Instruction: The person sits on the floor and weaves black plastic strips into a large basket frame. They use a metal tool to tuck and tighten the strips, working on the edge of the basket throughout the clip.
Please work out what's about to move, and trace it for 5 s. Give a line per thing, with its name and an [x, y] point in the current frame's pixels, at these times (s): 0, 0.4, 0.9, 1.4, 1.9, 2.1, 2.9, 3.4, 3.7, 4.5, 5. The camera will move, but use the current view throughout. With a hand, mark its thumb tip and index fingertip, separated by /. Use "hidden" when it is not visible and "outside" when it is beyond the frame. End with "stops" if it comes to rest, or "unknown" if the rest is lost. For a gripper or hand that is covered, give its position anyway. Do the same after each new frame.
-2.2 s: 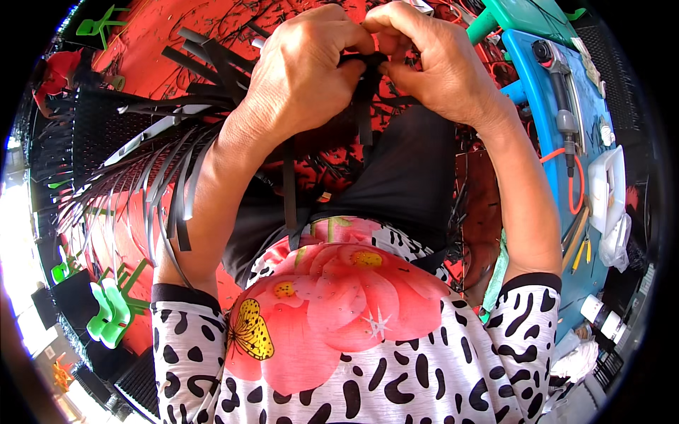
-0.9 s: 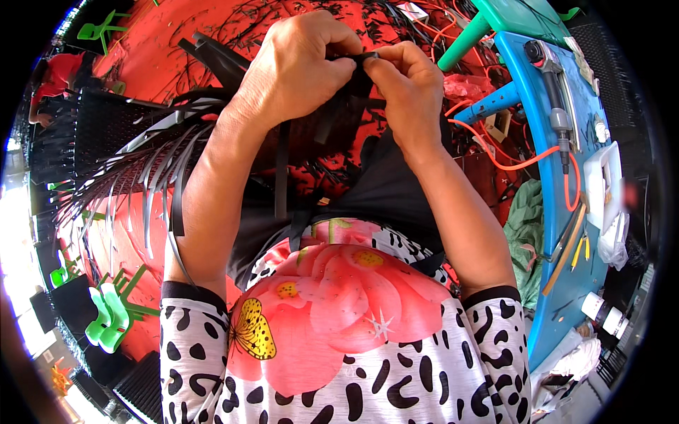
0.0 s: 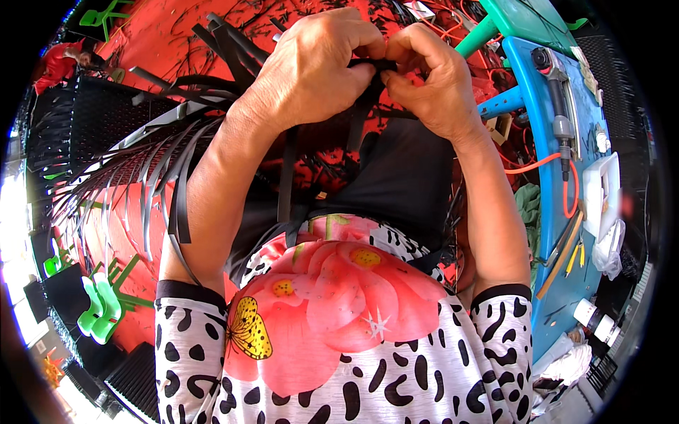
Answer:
black woven basket frame: [292, 136] [296, 130] [299, 125] [287, 129] [282, 139] [284, 137] [291, 132] [287, 131] [287, 133] [288, 127] [321, 130]
left hand: [360, 69]/[367, 54] [362, 63]/[369, 42] [355, 53]/[360, 39] [359, 43]/[364, 31] [356, 49]/[365, 33] [357, 49]/[366, 34] [356, 49]/[353, 36] [353, 52]/[361, 39] [359, 53]/[369, 43] [357, 63]/[365, 48] [332, 66]/[340, 50]
right hand: [386, 73]/[389, 57] [390, 92]/[396, 66] [370, 70]/[374, 47] [382, 22]/[383, 35] [390, 33]/[385, 38] [392, 36]/[388, 40] [372, 62]/[377, 36] [383, 51]/[385, 47] [391, 49]/[391, 44] [398, 67]/[398, 51] [398, 111]/[398, 103]

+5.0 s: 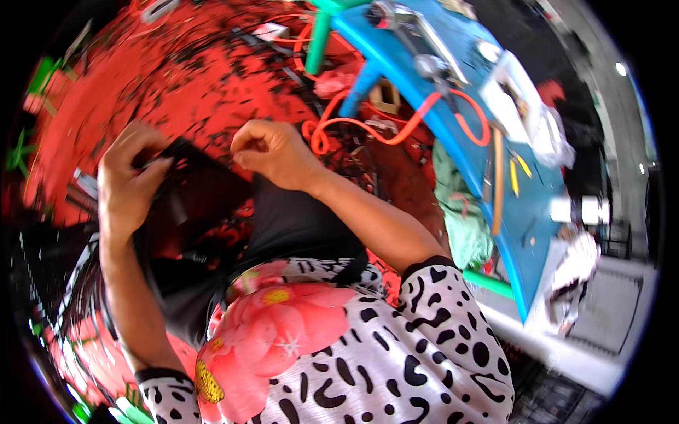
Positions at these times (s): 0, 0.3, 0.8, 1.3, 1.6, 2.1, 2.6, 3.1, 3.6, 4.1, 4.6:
black woven basket frame: [175, 217] [189, 205] [188, 211] [129, 261] [135, 269] [142, 274] [142, 272] [146, 272] [151, 277] [146, 282] [145, 263]
flat metal tucking tool: [488, 173] [488, 173] [489, 194] [492, 207] [325, 163] [301, 176] [295, 171] [297, 169] [292, 179] [274, 186] [267, 169]
left hand: [161, 162]/[159, 147] [159, 157]/[160, 145] [162, 176]/[162, 156] [192, 200]/[179, 188] [196, 223]/[186, 206] [210, 239]/[197, 219] [211, 240]/[197, 221] [215, 243]/[202, 224] [218, 244]/[208, 230] [208, 232]/[206, 219] [210, 206]/[205, 192]
right hand: [240, 159]/[238, 151] [408, 141]/[408, 135] [483, 169]/[492, 158] [491, 169]/[490, 153] [332, 173]/[295, 151] [320, 172]/[269, 164] [319, 162]/[269, 161] [314, 154]/[276, 165] [307, 160]/[278, 173] [307, 175]/[259, 171] [304, 163]/[251, 159]

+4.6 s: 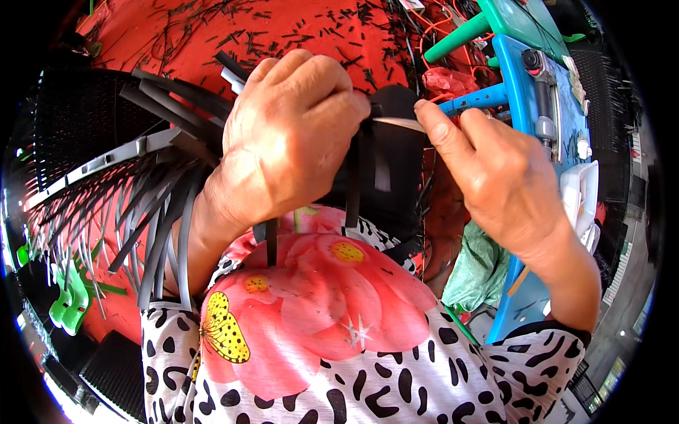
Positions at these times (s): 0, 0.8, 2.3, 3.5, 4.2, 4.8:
black woven basket frame: [207, 148] [189, 142] [189, 134] [254, 110] [265, 104] [269, 102]
flat metal tucking tool: [422, 127] [428, 110] [423, 133] [380, 134] [408, 132] [470, 167]
left hand: [341, 125]/[357, 108] [328, 125]/[346, 103] [330, 102]/[339, 91] [340, 41]/[343, 34] [357, 25]/[359, 16] [355, 18]/[367, 9]
right hand: [466, 149]/[423, 109] [438, 117]/[419, 122] [422, 150]/[418, 112] [370, 94]/[375, 105] [391, 69]/[380, 76] [477, 149]/[470, 135]

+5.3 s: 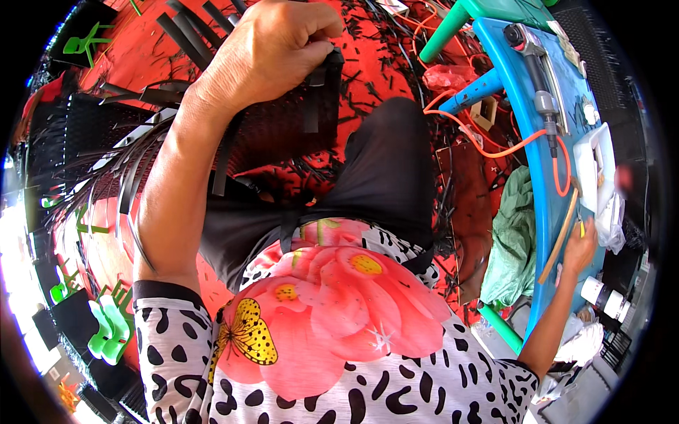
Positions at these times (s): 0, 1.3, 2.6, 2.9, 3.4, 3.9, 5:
black woven basket frame: [265, 127] [254, 129] [256, 131] [255, 130] [258, 128] [252, 134] [255, 155]
left hand: [324, 43]/[327, 34] [321, 47]/[324, 38] [322, 46]/[316, 37] [322, 45]/[317, 35] [325, 42]/[323, 32] [320, 51]/[319, 42] [319, 71]/[321, 55]
right hand: [579, 221]/[586, 213] [342, 56]/[345, 45] [330, 53]/[341, 55] [362, 67]/[362, 57] [352, 53]/[345, 46] [342, 69]/[348, 64] [350, 64]/[363, 51]

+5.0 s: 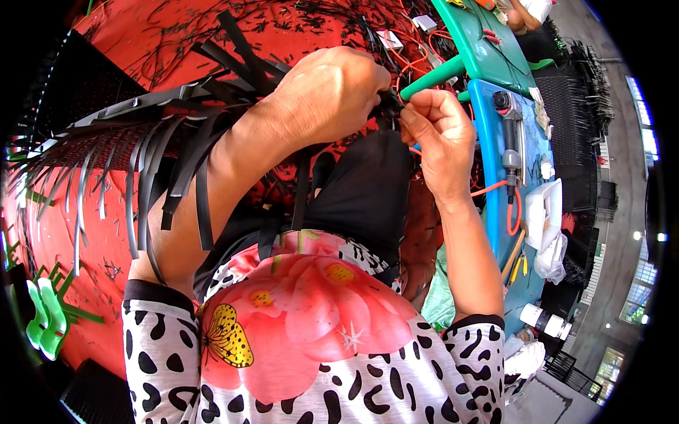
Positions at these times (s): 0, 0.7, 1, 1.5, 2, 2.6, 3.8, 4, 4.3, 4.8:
black woven basket frame: [281, 159] [284, 156] [286, 150] [294, 148] [293, 140] [288, 133] [286, 133] [289, 133] [294, 133] [289, 136]
left hand: [365, 100]/[371, 87] [362, 97]/[369, 85] [357, 93]/[367, 81] [358, 93]/[359, 80] [359, 92]/[361, 80] [351, 100]/[361, 84] [366, 101]/[348, 103] [365, 99]/[347, 104] [359, 100]/[346, 104] [342, 99]/[355, 91]
right hand: [400, 107]/[409, 98] [390, 71]/[384, 84] [387, 50]/[377, 61] [396, 63]/[382, 57] [387, 92]/[363, 84] [386, 93]/[350, 97] [381, 101]/[351, 101] [388, 95]/[351, 94] [379, 102]/[350, 100] [381, 105]/[347, 102]

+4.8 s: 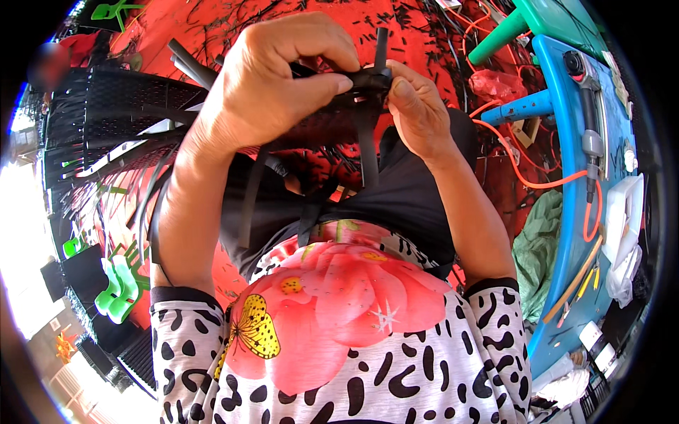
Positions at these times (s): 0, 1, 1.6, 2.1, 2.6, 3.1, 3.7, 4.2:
left hand: [335, 83]/[349, 69] [341, 92]/[342, 74] [373, 114]/[344, 92] [380, 91]/[333, 107] [371, 79]/[343, 102] [355, 87]/[330, 107] [367, 85]/[344, 95] [358, 72]/[346, 86]
right hand: [392, 80]/[358, 80] [394, 85]/[359, 84] [382, 92]/[357, 96] [388, 87]/[361, 103] [383, 77]/[350, 97] [391, 79]/[358, 82] [360, 47]/[378, 64] [346, 44]/[372, 56]

